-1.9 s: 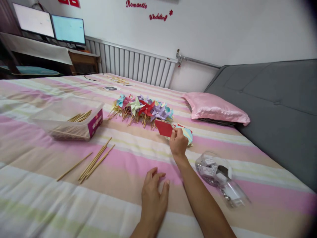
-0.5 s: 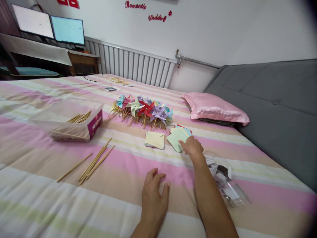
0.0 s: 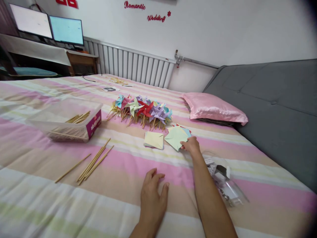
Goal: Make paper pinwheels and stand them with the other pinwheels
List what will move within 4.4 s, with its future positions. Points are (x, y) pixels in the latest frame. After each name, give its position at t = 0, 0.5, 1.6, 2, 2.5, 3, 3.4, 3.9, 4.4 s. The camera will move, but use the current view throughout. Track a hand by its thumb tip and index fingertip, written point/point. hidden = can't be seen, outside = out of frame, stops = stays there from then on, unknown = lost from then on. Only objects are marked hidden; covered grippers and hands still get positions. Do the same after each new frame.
small stack of colored paper squares: (154, 141) (154, 141) (154, 141) (154, 141) (152, 141) (161, 142) (175, 160) (176, 158) (178, 159)
pale yellow pinwheel paper: (154, 139) (154, 139) (154, 139) (154, 139) (152, 139) (162, 140) (175, 157) stops
pale green paper squares: (176, 138) (179, 133) (183, 130) stops
left hand: (164, 183)/(165, 177) (164, 183)/(165, 177) (164, 184)/(165, 178) (164, 183)/(165, 177) (164, 184)/(165, 178) (162, 184)/(164, 176) (159, 178)/(159, 171) (155, 173)/(152, 167) (155, 173)/(153, 167)
right hand: (182, 142)/(188, 139) (185, 137)/(189, 135) (189, 133)/(188, 132) (185, 137)/(183, 135) (152, 150)/(153, 139) (168, 146)/(163, 141) (179, 171)/(177, 157) (176, 168)/(173, 155) (184, 170)/(175, 155)

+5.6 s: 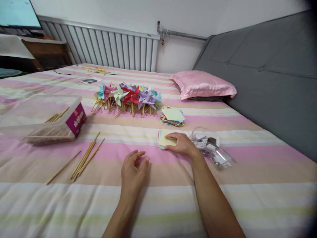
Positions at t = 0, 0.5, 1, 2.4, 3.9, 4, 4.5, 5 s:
pale yellow pinwheel paper: (168, 138) (168, 138) (167, 138) (168, 136) (137, 152) stops
left hand: (147, 157)/(144, 153) (146, 158)/(144, 153) (146, 158)/(144, 153) (146, 158)/(144, 152) (138, 164)/(132, 152) (138, 164)/(130, 152) (133, 158)/(113, 153) (132, 159)/(118, 153)
right hand: (166, 147)/(165, 137) (169, 148)/(165, 138) (168, 147)/(165, 137) (171, 139)/(169, 142) (134, 166)/(136, 148) (135, 165)/(139, 146) (145, 148)/(150, 136) (148, 147)/(148, 136)

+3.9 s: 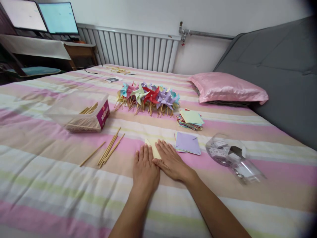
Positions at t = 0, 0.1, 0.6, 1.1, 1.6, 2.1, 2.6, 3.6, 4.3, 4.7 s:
pale yellow pinwheel paper: (156, 148) (156, 148) (156, 149) (156, 149) (161, 141) (154, 141) (157, 150) (157, 153) stops
left hand: (156, 160)/(150, 147) (156, 159)/(148, 147) (153, 153)/(134, 146) (151, 154)/(138, 147) (151, 153)/(138, 146) (153, 154)/(141, 146) (155, 153)/(143, 144) (157, 162)/(152, 148) (152, 152)/(146, 144) (148, 147)/(144, 144)
right hand: (154, 160)/(155, 144) (154, 160)/(157, 143) (164, 146)/(169, 134) (166, 145)/(166, 135) (171, 144)/(171, 134) (167, 145)/(165, 139) (167, 152)/(165, 158) (156, 164)/(156, 146) (172, 148)/(171, 143) (167, 148)/(169, 137)

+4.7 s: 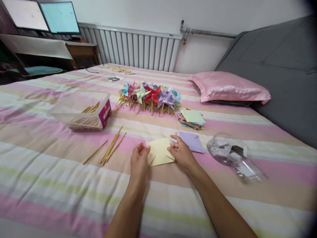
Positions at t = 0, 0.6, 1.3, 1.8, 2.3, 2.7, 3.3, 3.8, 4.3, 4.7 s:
pale yellow pinwheel paper: (160, 151) (156, 155) (146, 147) (151, 149) (156, 151) (159, 151) (160, 151) (160, 154) (159, 154) (157, 152)
left hand: (149, 146)/(145, 143) (155, 146)/(156, 144) (140, 143)/(140, 139) (147, 144)/(147, 140) (155, 148)/(156, 146) (158, 148)/(160, 148) (162, 151)/(164, 151) (165, 153)/(164, 151) (164, 154)/(161, 149) (160, 150)/(159, 146)
right hand: (168, 147)/(170, 136) (167, 145)/(165, 143) (167, 150)/(160, 144) (160, 160)/(155, 158) (167, 158)/(163, 157) (169, 156)/(167, 158) (167, 151)/(170, 156) (165, 154)/(169, 158) (164, 154)/(166, 154) (162, 150)/(161, 145)

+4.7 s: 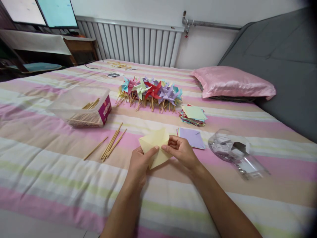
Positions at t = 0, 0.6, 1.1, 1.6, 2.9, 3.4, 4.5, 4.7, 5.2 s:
pale yellow pinwheel paper: (158, 148) (159, 150) (155, 149) (149, 147) (153, 144) (156, 143) (159, 146) (160, 146) (164, 150)
left hand: (160, 146)/(159, 143) (162, 146)/(160, 143) (158, 145)/(154, 139) (150, 143)/(149, 139) (155, 142)/(152, 137) (159, 142)/(158, 139) (162, 143)/(160, 138) (163, 144)/(163, 138) (160, 144)/(163, 145)
right hand: (162, 146)/(161, 141) (164, 146)/(161, 141) (165, 143)/(166, 131) (163, 161)/(155, 155) (160, 147)/(159, 149) (160, 146)/(161, 149) (163, 144)/(166, 133) (163, 144)/(167, 133) (168, 148)/(166, 135)

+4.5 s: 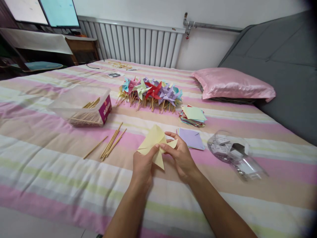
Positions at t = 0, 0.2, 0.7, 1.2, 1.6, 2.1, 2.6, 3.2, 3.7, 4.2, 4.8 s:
pale yellow pinwheel paper: (158, 145) (159, 146) (163, 150) (164, 158) (161, 153) (154, 148) (149, 146) (151, 146) (152, 145) (155, 141) (158, 141)
left hand: (161, 143)/(160, 138) (163, 144)/(162, 138) (159, 144)/(163, 145) (168, 156)/(166, 154) (164, 150)/(162, 148) (157, 145)/(154, 142) (150, 143)/(150, 139) (152, 143)/(152, 138) (153, 142)/(153, 139) (155, 142)/(151, 139) (158, 144)/(156, 143)
right hand: (162, 144)/(166, 133) (162, 144)/(166, 133) (167, 147)/(165, 135) (165, 155)/(163, 138) (167, 146)/(166, 135) (175, 137)/(177, 129) (161, 159)/(152, 154) (158, 158)/(153, 154) (156, 151)/(156, 153) (161, 145)/(160, 149) (161, 144)/(160, 148)

